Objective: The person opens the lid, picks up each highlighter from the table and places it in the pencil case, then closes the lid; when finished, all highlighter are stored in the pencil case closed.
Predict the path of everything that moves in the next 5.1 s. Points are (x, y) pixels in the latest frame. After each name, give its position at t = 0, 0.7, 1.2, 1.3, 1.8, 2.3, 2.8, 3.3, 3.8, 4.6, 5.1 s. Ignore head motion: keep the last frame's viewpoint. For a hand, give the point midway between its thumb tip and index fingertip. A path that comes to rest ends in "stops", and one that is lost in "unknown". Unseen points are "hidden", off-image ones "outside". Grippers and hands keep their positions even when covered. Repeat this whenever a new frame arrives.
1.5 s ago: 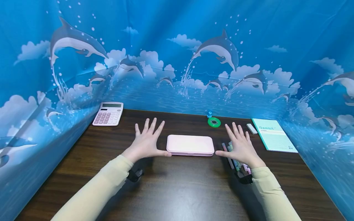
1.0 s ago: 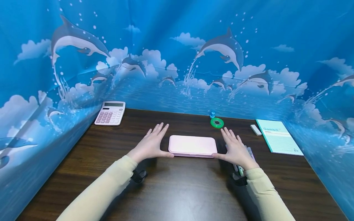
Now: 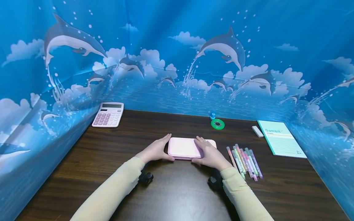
right hand: (189, 150) (188, 151) (191, 156) (191, 157) (190, 157) (191, 156) (194, 144) (205, 135) (211, 130) (210, 126) (222, 131)

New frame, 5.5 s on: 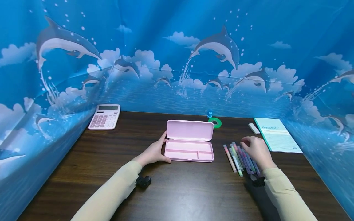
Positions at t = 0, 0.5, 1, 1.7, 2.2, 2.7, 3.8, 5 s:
purple highlighter: (253, 161) (253, 161) (255, 161) (254, 156) (243, 151) (221, 147) (192, 143) (193, 144)
right hand: (238, 142) (251, 159) (252, 162) (253, 159) (240, 153) (219, 149) (190, 145) (210, 145)

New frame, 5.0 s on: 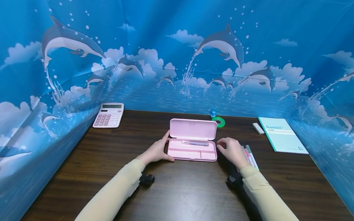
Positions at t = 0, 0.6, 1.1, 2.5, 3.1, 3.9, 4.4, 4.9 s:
green highlighter: (253, 158) (253, 158) (253, 158) (254, 155) (241, 150) (213, 146) (198, 145) (196, 146)
right hand: (214, 145) (234, 148) (250, 156) (253, 158) (239, 153) (212, 147) (197, 147) (195, 145)

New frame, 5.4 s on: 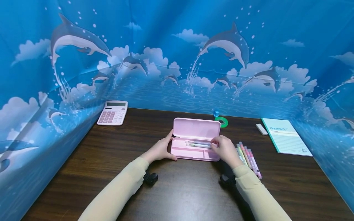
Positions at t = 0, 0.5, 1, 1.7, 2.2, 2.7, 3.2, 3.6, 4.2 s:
light pink highlighter: (255, 164) (255, 164) (255, 164) (255, 164) (256, 164) (258, 161) (256, 157) (247, 153) (224, 147)
right hand: (207, 145) (224, 149) (241, 153) (253, 162) (253, 163) (256, 163) (252, 159) (243, 154) (221, 149)

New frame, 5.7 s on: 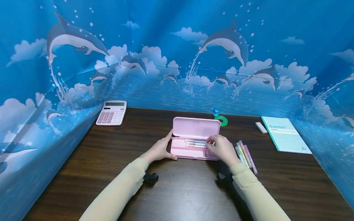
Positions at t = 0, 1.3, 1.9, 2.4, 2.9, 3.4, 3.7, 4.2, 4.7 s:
magenta highlighter: (251, 159) (251, 159) (253, 160) (253, 158) (248, 150) (233, 146) (222, 145) (204, 144) (198, 140)
right hand: (203, 145) (248, 156) (249, 160) (252, 161) (246, 153) (232, 148) (220, 146) (203, 147) (197, 146)

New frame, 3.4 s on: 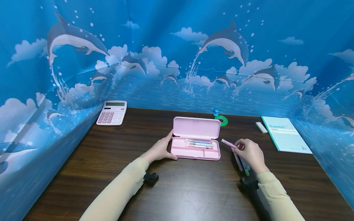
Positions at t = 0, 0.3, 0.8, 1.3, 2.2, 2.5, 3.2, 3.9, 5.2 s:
magenta highlighter: (233, 146) (222, 145) (204, 144) (198, 140) stops
peach highlighter: (246, 154) (246, 154) (246, 154) (246, 154) (246, 154) (246, 154) (246, 154) (247, 155) (237, 150)
right hand: (232, 148) (220, 146) (203, 147) (197, 146) (220, 147) (229, 149) (244, 156) (246, 158) (239, 154)

